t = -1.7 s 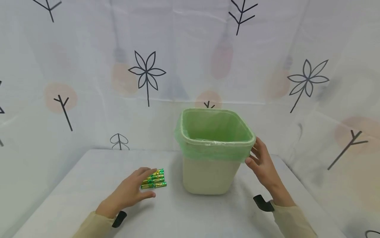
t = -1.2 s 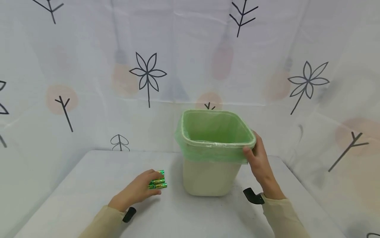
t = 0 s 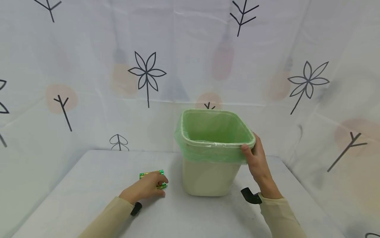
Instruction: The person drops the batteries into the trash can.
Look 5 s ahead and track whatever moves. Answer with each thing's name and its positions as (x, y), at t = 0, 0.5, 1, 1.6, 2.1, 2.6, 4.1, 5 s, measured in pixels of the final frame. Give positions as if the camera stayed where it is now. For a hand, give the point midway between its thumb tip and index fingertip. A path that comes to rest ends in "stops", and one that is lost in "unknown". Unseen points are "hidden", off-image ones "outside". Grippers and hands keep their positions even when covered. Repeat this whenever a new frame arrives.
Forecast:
green and gold battery: (162, 186) (164, 192) (164, 193) (164, 192) (162, 183) (161, 159) (213, 134) hidden
left hand: (171, 190) (170, 195) (170, 197) (170, 196) (167, 188) (167, 164) (218, 137) (219, 136)

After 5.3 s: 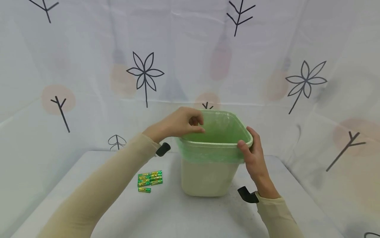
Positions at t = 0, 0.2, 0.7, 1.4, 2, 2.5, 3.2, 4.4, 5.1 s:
left hand: (208, 130) (196, 129) (168, 145) (156, 184) (152, 193) (152, 195) (153, 194) (156, 199) (156, 197)

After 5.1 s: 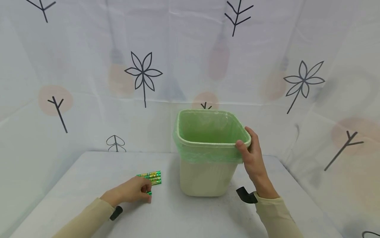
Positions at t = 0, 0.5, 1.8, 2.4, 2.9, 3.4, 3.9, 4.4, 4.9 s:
green and gold battery: (148, 193) (148, 153) (209, 128) hidden hidden hidden hidden hidden hidden
left hand: (155, 197) (155, 158) (216, 131) (217, 136) (215, 131) (185, 127) (167, 149) (164, 174) (163, 184)

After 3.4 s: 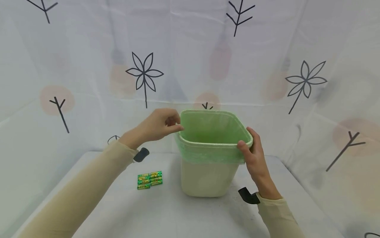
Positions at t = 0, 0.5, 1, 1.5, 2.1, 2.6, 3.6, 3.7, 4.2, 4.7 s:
green and gold battery: (156, 183) (156, 183) (156, 183) (156, 183) (158, 183) (162, 188) (163, 190) (163, 187) (157, 158) (173, 121)
left hand: (186, 128) (168, 150) (166, 174) (164, 184) (164, 188) (168, 192) (168, 194) (168, 191) (162, 162) (177, 125)

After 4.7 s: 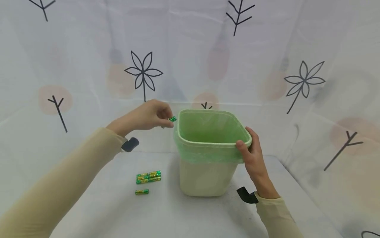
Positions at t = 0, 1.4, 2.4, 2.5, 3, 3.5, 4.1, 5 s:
green and gold battery: (172, 120) (210, 134) hidden hidden hidden hidden hidden hidden
left hand: (176, 124) (214, 137) (206, 130) (199, 128) (168, 135) (159, 166) (153, 188) (152, 197)

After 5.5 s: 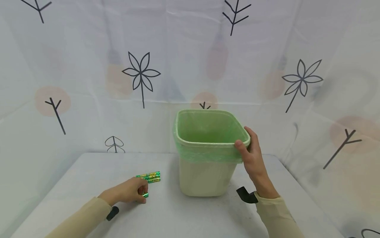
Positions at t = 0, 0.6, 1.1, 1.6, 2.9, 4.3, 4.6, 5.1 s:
green and gold battery: (144, 196) (148, 174) (156, 134) (182, 118) (209, 137) hidden hidden hidden
left hand: (151, 199) (154, 177) (162, 138) (187, 122) (215, 137) (174, 131) (164, 147) (162, 170)

